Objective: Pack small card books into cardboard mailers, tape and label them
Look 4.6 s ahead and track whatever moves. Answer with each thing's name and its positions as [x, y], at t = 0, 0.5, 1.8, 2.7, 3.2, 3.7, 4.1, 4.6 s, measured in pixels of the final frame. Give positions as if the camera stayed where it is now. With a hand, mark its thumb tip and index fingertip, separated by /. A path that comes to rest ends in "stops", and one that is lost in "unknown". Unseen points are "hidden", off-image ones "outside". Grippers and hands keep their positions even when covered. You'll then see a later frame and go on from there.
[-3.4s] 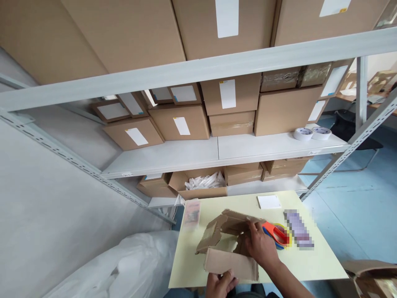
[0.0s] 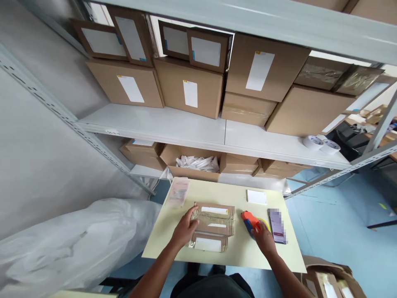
brown cardboard mailer with white labels: [212, 226] [214, 226] [202, 234] [208, 232] [211, 232] [212, 233] [213, 234] [212, 230]
orange and blue tape dispenser: [254, 223] [246, 218] [223, 224] [213, 220] [201, 218] [202, 218] [205, 217] [212, 217]
left hand: [197, 220]/[198, 207] [198, 218]/[199, 207] [208, 212]/[214, 216] [199, 209]/[200, 213] [192, 213]/[195, 215] [201, 224]/[197, 204] [200, 219]/[202, 203] [196, 217]/[203, 205]
right hand: [253, 228]/[254, 223] [250, 224]/[250, 224] [233, 225]/[236, 226] [222, 223]/[227, 222] [210, 217]/[216, 219] [209, 215]/[216, 218] [211, 217]/[218, 219] [216, 216]/[224, 217]

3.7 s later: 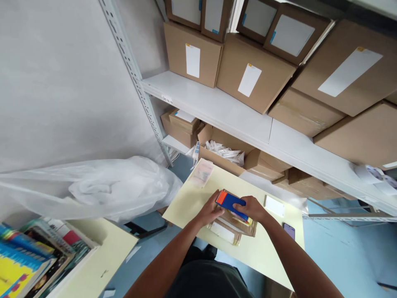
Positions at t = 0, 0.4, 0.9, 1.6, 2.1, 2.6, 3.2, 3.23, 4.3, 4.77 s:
brown cardboard mailer with white labels: [230, 222] [231, 223] [231, 219] [235, 219] [236, 217] [238, 216] [232, 213] stops
orange and blue tape dispenser: [233, 206] [236, 207] [241, 209] [254, 213] [266, 219] [274, 226] [279, 226] [280, 226] [265, 224] [269, 230]
left hand: [221, 210]/[220, 190] [221, 205]/[227, 191] [218, 202]/[226, 193] [233, 225]/[239, 195] [234, 223]/[241, 196] [236, 224]/[242, 197] [231, 220]/[243, 199] [231, 220]/[244, 200] [233, 218]/[247, 207] [233, 219]/[247, 207]
right hand: [234, 205]/[240, 210] [236, 208]/[240, 212] [242, 209]/[248, 213] [256, 216]/[259, 218] [268, 223]/[272, 225] [274, 228]/[280, 232] [279, 228]/[283, 230] [280, 229]/[284, 231] [263, 227]/[266, 223] [265, 234]/[262, 232]

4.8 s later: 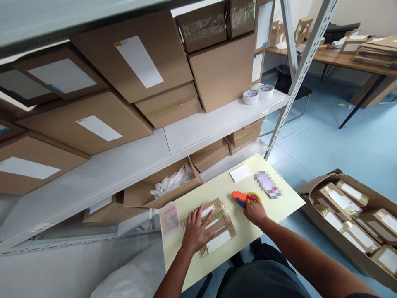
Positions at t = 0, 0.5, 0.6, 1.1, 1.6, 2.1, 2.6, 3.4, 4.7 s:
brown cardboard mailer with white labels: [211, 226] [207, 227] [209, 227] [212, 231] [214, 233] [209, 234] [206, 241] [208, 232] [209, 225]
left hand: [215, 230]/[214, 210] [216, 229]/[213, 209] [215, 228]/[213, 209] [204, 223]/[199, 205] [201, 235]/[211, 230] [181, 227]/[182, 217] [192, 241]/[194, 223] [188, 236]/[195, 241] unknown
right hand: [246, 207]/[246, 205] [218, 228]/[220, 207] [218, 223]/[219, 207] [237, 212]/[235, 205] [226, 251]/[219, 223] [227, 241]/[213, 225] [228, 213]/[219, 210] [228, 223]/[222, 214] [235, 217]/[239, 202]

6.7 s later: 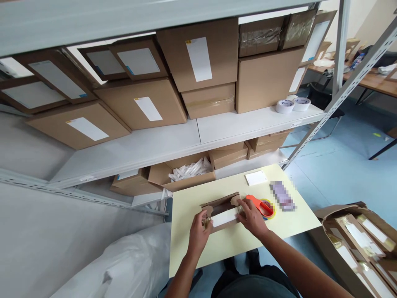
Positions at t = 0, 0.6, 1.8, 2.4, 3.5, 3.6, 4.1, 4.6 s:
brown cardboard mailer with white labels: [222, 214] [224, 213] [214, 219] [219, 218] [218, 221] [220, 220] [221, 218] [223, 213]
orange and blue tape dispenser: [261, 208] [258, 206] [239, 206] [232, 210] [226, 209] [226, 208] [227, 209] [238, 205]
left hand: [210, 220]/[206, 211] [207, 215]/[208, 211] [203, 217]/[207, 211] [200, 216]/[205, 216] [216, 229]/[205, 207] [218, 230]/[208, 202] stops
right hand: [239, 214]/[237, 200] [251, 209]/[251, 199] [231, 210]/[237, 209] [227, 211]/[231, 210] [219, 213]/[225, 211] [218, 213]/[225, 211] [219, 212]/[226, 209] [236, 207]/[242, 203]

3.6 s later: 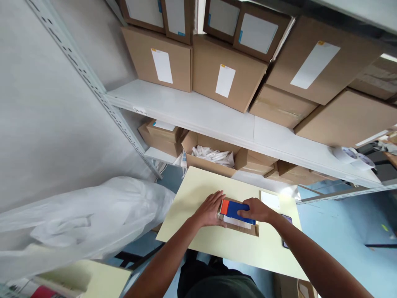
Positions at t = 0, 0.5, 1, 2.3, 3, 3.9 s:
brown cardboard mailer with white labels: [236, 219] [237, 219] [239, 215] [241, 210] stops
orange and blue tape dispenser: [238, 211] [239, 211] [260, 215] [278, 225] [276, 228] [270, 229]
left hand: [226, 227]/[227, 196] [225, 227]/[226, 196] [220, 226]/[226, 197] [233, 228]/[247, 211] [239, 228]/[252, 216] [245, 230]/[252, 214]
right hand: [239, 213]/[245, 215] [239, 212]/[244, 213] [260, 219]/[263, 218] [274, 228]/[274, 227] [268, 229]/[269, 230] [262, 235]/[260, 231]

